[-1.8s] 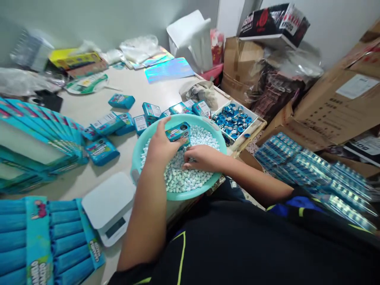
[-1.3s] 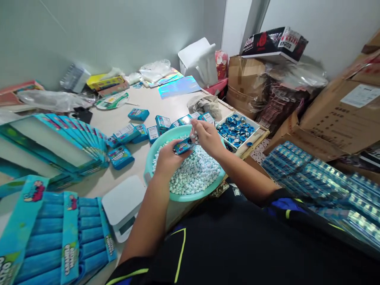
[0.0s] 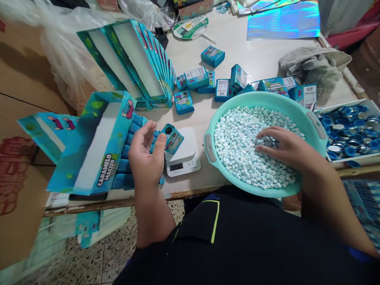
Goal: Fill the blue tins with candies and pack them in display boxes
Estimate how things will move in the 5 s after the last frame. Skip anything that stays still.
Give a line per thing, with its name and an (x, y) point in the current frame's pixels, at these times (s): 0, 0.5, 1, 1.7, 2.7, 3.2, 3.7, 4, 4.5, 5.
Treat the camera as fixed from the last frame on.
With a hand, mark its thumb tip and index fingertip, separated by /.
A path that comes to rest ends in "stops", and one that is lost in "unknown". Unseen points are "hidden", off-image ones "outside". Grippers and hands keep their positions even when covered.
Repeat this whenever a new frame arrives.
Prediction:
blue candy tin: (172, 139) (168, 139) (162, 120) (232, 100) (251, 116) (261, 119) (259, 116) (260, 120) (245, 109) (169, 136)
handful of white candies: hidden hidden hidden hidden (289, 94) (293, 106) (290, 103) (297, 113) hidden hidden
left hand: (163, 133)/(155, 122) (172, 135)/(158, 120) (176, 118)/(147, 101) (245, 97)/(231, 85) (263, 122)/(258, 105) (271, 129)/(270, 109) (268, 122)/(262, 104) (270, 126)/(266, 108) (256, 111)/(245, 97) (170, 133)/(159, 148)
right hand: (255, 146)/(255, 141) (258, 142)/(258, 139) (250, 150)/(248, 144) (248, 147)/(254, 133) (300, 74)/(290, 84) (309, 83)/(299, 94) (298, 82)/(288, 91) (307, 89)/(294, 98) (279, 103)/(265, 111) (248, 146)/(246, 139)

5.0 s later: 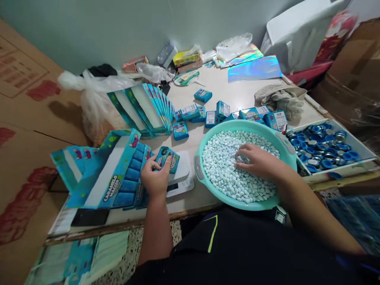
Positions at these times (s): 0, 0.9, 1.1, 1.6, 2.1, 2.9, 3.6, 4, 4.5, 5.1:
blue candy tin: (167, 160) (170, 163) (170, 163) (170, 163) (169, 157) (211, 138) (168, 160) (163, 163) stops
right hand: (235, 165)/(234, 159) (240, 166)/(243, 164) (240, 166)/(243, 164) (238, 165)/(241, 165) (237, 157)/(238, 157) (231, 133)/(223, 136) (222, 163)/(218, 157) (223, 167)/(218, 160) (229, 163)/(226, 164) (228, 163)/(225, 164)

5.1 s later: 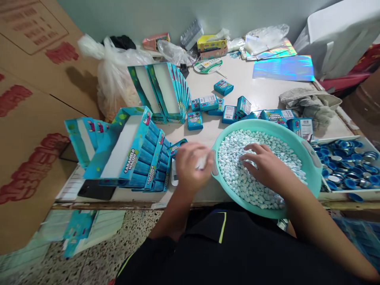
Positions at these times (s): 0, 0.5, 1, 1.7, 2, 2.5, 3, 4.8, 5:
blue candy tin: (178, 147) (182, 147) (109, 86) (126, 101) (127, 105) (133, 106) (113, 104) stops
blue candy tin: (195, 120) (195, 120) (195, 120) (195, 120) (195, 120) (195, 120) (195, 120) (188, 112) (197, 112)
left hand: (215, 157)/(214, 151) (187, 136)/(184, 142) (117, 57)/(105, 63) (137, 88)/(130, 94) (133, 88)/(127, 93) (145, 93)/(139, 98) (129, 164)/(121, 157) (190, 111)/(183, 111) (203, 115)/(190, 110)
right hand: (244, 162)/(239, 162) (239, 165)/(235, 159) (237, 170)/(233, 163) (237, 171)/(233, 164) (236, 172)/(232, 165) (237, 173)/(232, 165) (237, 174)/(232, 166) (244, 184)/(243, 174) (245, 184)/(243, 175)

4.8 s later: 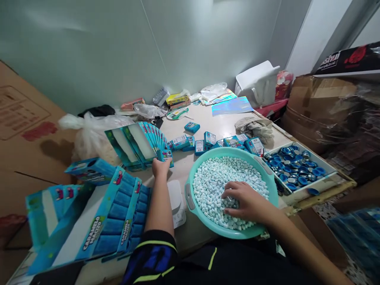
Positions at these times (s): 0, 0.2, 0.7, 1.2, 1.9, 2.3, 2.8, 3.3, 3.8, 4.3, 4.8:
blue candy tin: (165, 156) (169, 157) (216, 167) (216, 168) (216, 169) (213, 168) (213, 170) (209, 166) (211, 169) (211, 169) (207, 180)
left hand: (168, 155)/(162, 156) (177, 156)/(165, 156) (219, 173)/(209, 166) (221, 174)/(212, 166) (220, 172)/(209, 156) (215, 168)/(202, 154) (216, 169)/(206, 155) (214, 166)/(207, 158) (215, 164)/(206, 154) (215, 164)/(212, 159) (219, 169)/(212, 166)
right hand: (225, 212)/(222, 202) (226, 212)/(222, 203) (226, 203)/(224, 203) (226, 198)/(221, 198) (227, 195)/(222, 197) (225, 195)/(222, 196) (223, 204)/(221, 199) (221, 221)/(217, 185) (226, 190)/(219, 161) (226, 187)/(221, 165) (225, 165)/(226, 162)

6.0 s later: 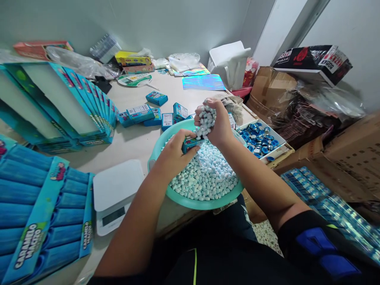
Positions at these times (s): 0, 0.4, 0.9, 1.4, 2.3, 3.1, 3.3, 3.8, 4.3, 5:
handful of white candies: hidden hidden hidden hidden (198, 142) (203, 121) (203, 123) (202, 125) (200, 131) (198, 132)
left hand: (197, 147)/(195, 137) (197, 146)/(195, 136) (193, 145)/(192, 138) (189, 144)/(191, 132) (194, 139)/(194, 133) (197, 149)/(193, 132) (198, 149)/(192, 133) (198, 146)/(191, 131) (197, 148)/(191, 132) (194, 145)/(192, 133)
right hand: (206, 94)/(203, 106) (198, 101)/(199, 112) (185, 112)/(187, 129) (193, 131)/(198, 138) (197, 152)/(198, 147) (195, 108)/(199, 111) (198, 108)/(200, 111) (193, 106)/(200, 114) (194, 108)/(198, 120) (196, 110)/(197, 124)

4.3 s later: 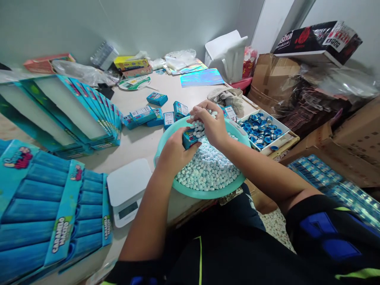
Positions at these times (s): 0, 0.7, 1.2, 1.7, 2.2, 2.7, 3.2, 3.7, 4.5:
blue candy tin: (191, 139) (192, 138) (186, 138) (183, 139) (186, 137) (182, 139) stops
left hand: (199, 143)/(192, 128) (195, 140)/(192, 129) (188, 136)/(186, 126) (189, 138)/(179, 128) (190, 139)/(182, 129) (190, 138)/(180, 128) (190, 139)/(180, 129) stops
right hand: (191, 104)/(197, 115) (193, 106)/(195, 119) (192, 107)/(188, 115) (185, 127)/(183, 130) (199, 122)/(189, 121) (184, 131)/(180, 131) (193, 125)/(190, 128) (192, 125)/(190, 125) (186, 130)/(185, 132)

